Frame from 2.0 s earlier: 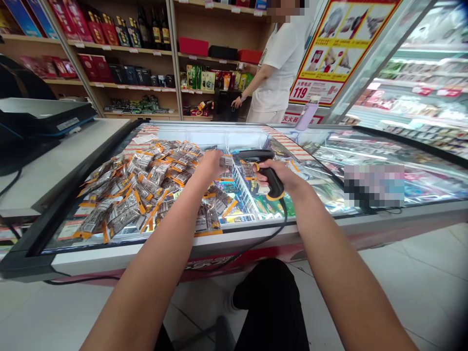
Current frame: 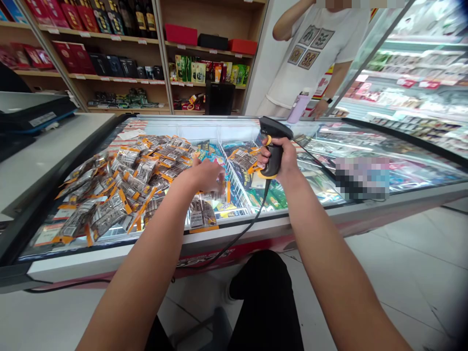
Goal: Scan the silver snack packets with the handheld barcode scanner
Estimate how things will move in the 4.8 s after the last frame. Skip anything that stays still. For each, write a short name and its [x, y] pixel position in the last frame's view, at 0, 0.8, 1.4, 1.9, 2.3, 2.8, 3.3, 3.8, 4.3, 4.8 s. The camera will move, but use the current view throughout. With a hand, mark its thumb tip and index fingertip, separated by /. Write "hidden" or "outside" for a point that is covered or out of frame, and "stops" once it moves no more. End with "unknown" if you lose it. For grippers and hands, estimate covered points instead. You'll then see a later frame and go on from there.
black and yellow barcode scanner: [275, 144] [260, 169] [268, 151] [268, 152] [262, 156] [260, 163] stops
silver and orange snack packet: [219, 186] [212, 151] [241, 163] [244, 158] [244, 158] hidden hidden hidden hidden hidden
silver and orange snack packet: hidden [201, 177] [203, 175] [205, 173] [208, 160] [215, 146] [223, 150] [233, 166] [242, 167] [241, 166]
left hand: [223, 191]/[220, 185] [206, 139]/[204, 144] [231, 184]/[235, 172] [221, 171]/[216, 162] [212, 169]/[207, 146] [224, 160]/[209, 132] [225, 164]/[219, 136] [229, 177]/[223, 164] [236, 178]/[242, 168] [212, 197]/[212, 184]
right hand: [270, 138]/[269, 143] [248, 168]/[252, 172] [262, 146]/[261, 150] [261, 147]/[260, 150] [256, 154]/[254, 157] [251, 161]/[249, 165] [254, 157]/[252, 161] [253, 155]/[253, 159] [255, 155]/[253, 158] [253, 158]/[250, 162]

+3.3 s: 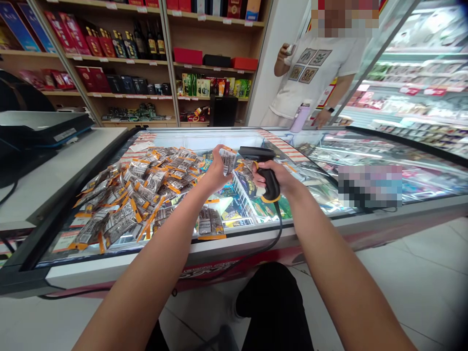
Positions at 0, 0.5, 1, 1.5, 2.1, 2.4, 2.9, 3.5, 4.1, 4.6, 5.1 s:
black and yellow barcode scanner: [265, 170] [263, 168] [265, 167] [263, 170] [262, 176] [262, 175] [263, 166] [253, 150] [252, 163] [253, 162] [256, 152]
silver and orange snack packet: [227, 161] [237, 176] [247, 177] [246, 176] hidden hidden hidden hidden hidden hidden hidden
silver and orange snack packet: [210, 222] [210, 222] [210, 222] [213, 216] [223, 175] [226, 173] [244, 175] hidden hidden hidden hidden
silver and orange snack packet: hidden hidden hidden hidden hidden hidden hidden [199, 174] [219, 170] [226, 172] [243, 172]
left hand: [230, 174]/[224, 147] [234, 186]/[228, 173] [241, 187]/[246, 177] [218, 206]/[217, 194] [222, 174]/[223, 158] [223, 176]/[225, 155] [237, 189]/[240, 177] [211, 170]/[211, 166] [217, 179]/[214, 166] [225, 181]/[225, 166] [223, 173]/[217, 160]
right hand: [257, 167]/[256, 171] [257, 166]/[257, 169] [258, 165]/[257, 168] [257, 168]/[255, 172] [252, 175]/[253, 180] [252, 173]/[252, 178] [257, 163]/[255, 166] [247, 147]/[246, 150] [241, 159]/[246, 165] [243, 156]/[247, 162] [247, 144]/[247, 150]

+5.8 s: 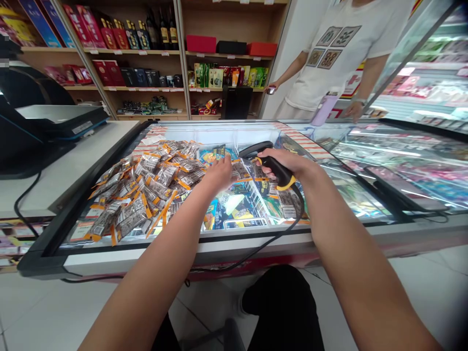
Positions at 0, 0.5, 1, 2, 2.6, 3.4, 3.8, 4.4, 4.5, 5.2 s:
black and yellow barcode scanner: [268, 161] [267, 162] [276, 147] [272, 149] [271, 165] [272, 165] [271, 163] [274, 150] [274, 150] [269, 160]
silver and orange snack packet: [240, 172] [237, 170] [252, 173] [258, 172] hidden hidden hidden hidden hidden hidden
silver and orange snack packet: hidden hidden hidden [238, 173] [233, 170] [233, 169] [233, 169] [251, 169] [251, 169] hidden
silver and orange snack packet: hidden hidden hidden hidden hidden hidden hidden [190, 179] [190, 179] [230, 178]
left hand: [236, 177]/[231, 157] [238, 178]/[226, 154] [242, 186]/[245, 173] [237, 173]/[239, 171] [227, 175]/[223, 174] [227, 175]/[222, 173] [228, 176]/[223, 171] [238, 175]/[232, 162] [221, 171]/[213, 163] [220, 166]/[222, 159]
right hand: [254, 155]/[260, 162] [254, 158]/[262, 165] [267, 140]/[266, 147] [263, 141]/[264, 147] [258, 162]/[265, 168] [258, 163]/[267, 169] [259, 162]/[265, 168] [265, 142]/[267, 149] [265, 142]/[266, 149] [256, 151]/[262, 160]

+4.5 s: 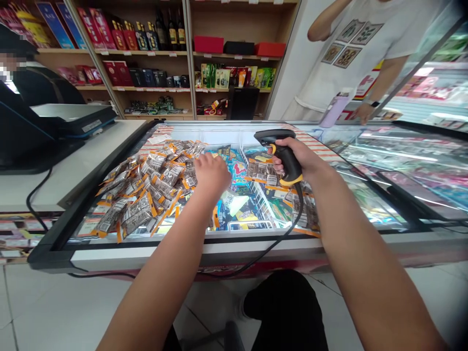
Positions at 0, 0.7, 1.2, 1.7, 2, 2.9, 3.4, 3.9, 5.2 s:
black and yellow barcode scanner: [282, 151] [276, 161] [277, 171] [284, 151] [301, 134] [311, 175] [329, 165] [258, 143] [260, 163]
silver and orange snack packet: [192, 179] [235, 179] [235, 174] [248, 177] [269, 178] [274, 188] hidden hidden hidden
silver and orange snack packet: hidden hidden hidden hidden [200, 181] [200, 181] [197, 182] [194, 182] [233, 175]
left hand: [226, 171]/[218, 163] [225, 166]/[227, 159] [233, 179]/[226, 170] [243, 189]/[243, 171] [263, 192]/[264, 172] [272, 200]/[278, 175] [240, 182]/[238, 171] [198, 189]/[208, 184] [233, 182]/[225, 166]
right hand: [272, 143]/[274, 150] [263, 152]/[269, 161] [263, 169]/[270, 177] [275, 140]/[274, 149] [303, 117]/[293, 131] [314, 157]/[301, 170] [333, 152]/[317, 163] [252, 130]/[248, 145] [248, 155]/[253, 165]

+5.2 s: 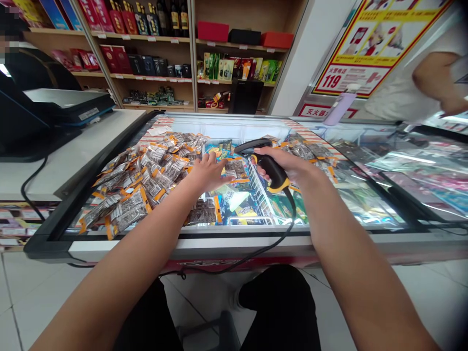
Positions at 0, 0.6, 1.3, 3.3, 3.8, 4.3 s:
silver and orange snack packet: [235, 171] [247, 170] hidden hidden hidden hidden
silver and orange snack packet: [204, 211] [199, 212] [227, 179] hidden hidden hidden
silver and orange snack packet: hidden hidden hidden [190, 155] [187, 157] [231, 172]
left hand: [234, 177]/[227, 161] [216, 207]/[216, 191] [229, 189]/[220, 164] [206, 172]/[201, 175] [200, 163]/[193, 154] [235, 181]/[233, 172]
right hand: [252, 150]/[257, 161] [248, 145]/[247, 155] [249, 150]/[255, 158] [248, 150]/[250, 160] [249, 149]/[251, 158] [252, 143]/[252, 157]

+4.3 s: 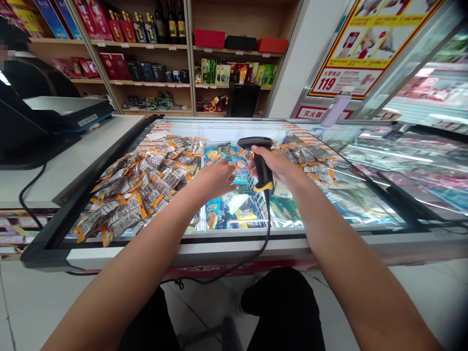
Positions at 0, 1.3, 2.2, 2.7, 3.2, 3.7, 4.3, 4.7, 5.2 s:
black and yellow barcode scanner: [259, 159] [273, 174] [275, 171] [253, 165] [261, 158] [267, 162] [268, 170] [266, 172] [271, 170]
silver and orange snack packet: [230, 175] [231, 177] [232, 176] [242, 175] hidden hidden hidden hidden hidden
silver and orange snack packet: hidden hidden hidden hidden [204, 153] [236, 179] [228, 170] stops
left hand: [234, 184]/[232, 175] [230, 187]/[221, 171] [230, 189]/[222, 169] [226, 171]/[217, 157] [220, 173]/[216, 165] [233, 182]/[232, 171] [228, 176]/[224, 162] stops
right hand: [250, 147]/[250, 160] [256, 167]/[268, 179] [258, 162]/[268, 177] [243, 150]/[238, 163] [250, 144]/[250, 157] [256, 149]/[259, 166] [253, 158]/[261, 173] [251, 162]/[258, 178] [254, 160]/[262, 176]

